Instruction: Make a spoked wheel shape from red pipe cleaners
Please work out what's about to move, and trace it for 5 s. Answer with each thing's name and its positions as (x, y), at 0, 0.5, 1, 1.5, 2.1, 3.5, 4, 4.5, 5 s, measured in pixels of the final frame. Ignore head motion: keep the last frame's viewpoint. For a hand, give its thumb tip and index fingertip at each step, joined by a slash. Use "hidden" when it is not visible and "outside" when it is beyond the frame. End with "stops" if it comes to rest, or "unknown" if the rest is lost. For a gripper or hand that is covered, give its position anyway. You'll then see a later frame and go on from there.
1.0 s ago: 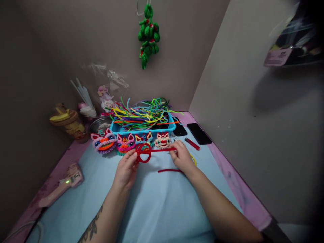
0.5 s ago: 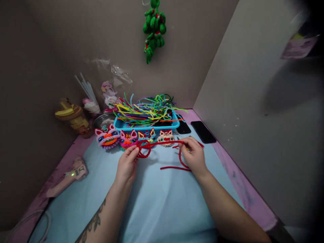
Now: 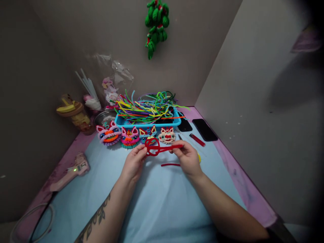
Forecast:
red pipe cleaner wheel: (152, 146) (150, 146) (151, 148) (156, 155) (157, 158) (151, 149) (156, 152) (154, 151) (157, 153)
left hand: (148, 149)/(147, 146) (145, 148)/(144, 145) (147, 149)/(144, 146) (153, 153)/(152, 151) (154, 153)/(153, 151) (146, 147)/(144, 145) (152, 151)/(149, 149) (150, 150)/(147, 148) (154, 152)/(152, 150)
right hand: (174, 148)/(174, 146) (181, 141)/(182, 141) (181, 143)/(182, 140) (173, 148)/(173, 147) (163, 158)/(165, 157) (162, 162)/(161, 154) (152, 170)/(147, 169) (158, 175)/(148, 170) (170, 150)/(165, 150)

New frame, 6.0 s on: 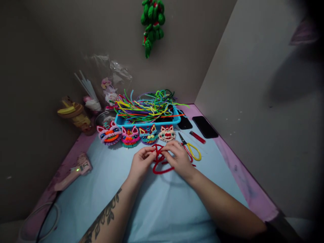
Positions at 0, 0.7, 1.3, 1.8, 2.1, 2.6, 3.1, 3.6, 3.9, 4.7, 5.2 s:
red pipe cleaner wheel: (158, 153) (156, 152) (157, 153) (153, 148) (153, 149) (151, 148) (157, 152) (159, 151) (159, 151) (157, 150) (156, 149)
left hand: (158, 153)/(155, 151) (156, 151)/(152, 149) (155, 151)/(151, 149) (151, 148)/(146, 147) (149, 149)/(145, 147) (147, 147)/(143, 146) (156, 152)/(152, 150) (158, 154)/(154, 151) (158, 155)/(154, 151) (159, 154)/(155, 151) (155, 151)/(152, 150)
right hand: (164, 151)/(161, 152) (167, 150)/(164, 151) (163, 150)/(164, 153) (150, 167)/(148, 168) (153, 166)/(148, 164) (156, 178)/(145, 181) (163, 152)/(159, 152) (164, 153)/(159, 153) (162, 154)/(159, 154) (161, 153)/(160, 156) (155, 161)/(154, 158)

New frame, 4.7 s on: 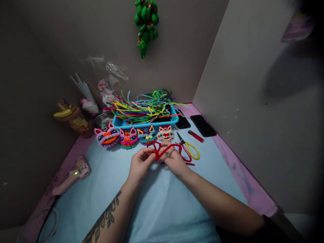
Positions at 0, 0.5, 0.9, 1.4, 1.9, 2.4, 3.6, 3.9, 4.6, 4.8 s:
left hand: (157, 155)/(154, 151) (153, 152)/(150, 150) (159, 158)/(154, 157) (154, 153)/(152, 148) (156, 156)/(156, 151) (155, 153)/(151, 147) (154, 153)/(150, 146) (154, 153)/(150, 145) (151, 151)/(147, 144) (152, 151)/(148, 144)
right hand: (159, 153)/(159, 156) (154, 162)/(152, 159) (163, 150)/(164, 152) (163, 150)/(162, 148) (159, 151)/(161, 155) (159, 152)/(161, 155) (161, 151)/(159, 151) (160, 151)/(158, 152) (160, 152)/(158, 149) (161, 151)/(160, 153)

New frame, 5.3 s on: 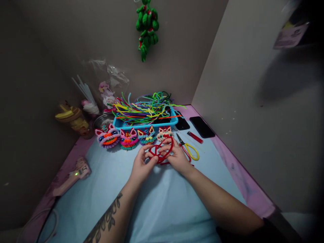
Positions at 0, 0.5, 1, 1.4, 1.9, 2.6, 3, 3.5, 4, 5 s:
red pipe cleaner wheel: (160, 154) (156, 151) (160, 155) (162, 158) (152, 150) (157, 153) stops
left hand: (159, 157)/(153, 148) (154, 154)/(148, 146) (156, 158)/(151, 148) (157, 160)/(153, 149) (151, 150)/(146, 145) (153, 153)/(149, 145) (154, 153)/(149, 145) (153, 152)/(148, 145) (151, 151)/(145, 144) (152, 152)/(146, 143)
right hand: (162, 153)/(159, 152) (168, 146)/(171, 139) (167, 144)/(167, 142) (165, 146)/(164, 143) (176, 139)/(173, 137) (165, 149)/(164, 151) (166, 146)/(165, 148) (159, 155)/(161, 154) (169, 145)/(167, 143) (165, 150)/(163, 148)

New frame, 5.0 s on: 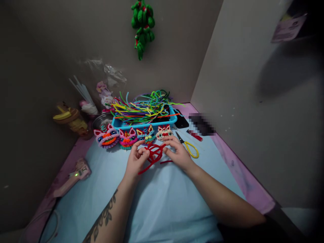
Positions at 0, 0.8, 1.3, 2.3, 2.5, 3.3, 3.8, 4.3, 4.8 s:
left hand: (150, 151)/(145, 143) (152, 152)/(147, 143) (151, 151)/(145, 142) (151, 152)/(145, 142) (151, 152)/(145, 142) (153, 152)/(148, 145) stops
right hand: (163, 149)/(162, 147) (162, 152)/(162, 151) (160, 153)/(157, 151) (159, 156)/(160, 156) (159, 156)/(159, 155) (162, 156)/(159, 147) (161, 155)/(152, 151) (160, 154)/(153, 146) (161, 155)/(153, 147)

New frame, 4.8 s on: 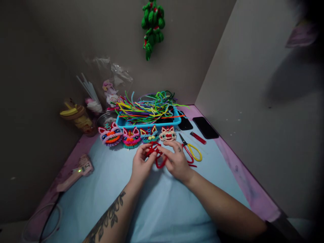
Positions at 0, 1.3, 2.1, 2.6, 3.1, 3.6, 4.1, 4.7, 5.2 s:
left hand: (156, 152)/(151, 146) (158, 156)/(159, 154) (154, 151)/(150, 150) (155, 152)/(151, 150) (156, 153)/(152, 150) (153, 151)/(150, 148) (154, 151)/(150, 148) (157, 153)/(153, 149) (159, 155)/(155, 150)
right hand: (165, 155)/(157, 147) (166, 153)/(163, 155) (167, 150)/(162, 148) (164, 153)/(158, 152) (164, 156)/(157, 154) (160, 165)/(160, 168) (164, 154)/(160, 152) (163, 154)/(161, 154) (162, 155)/(160, 157)

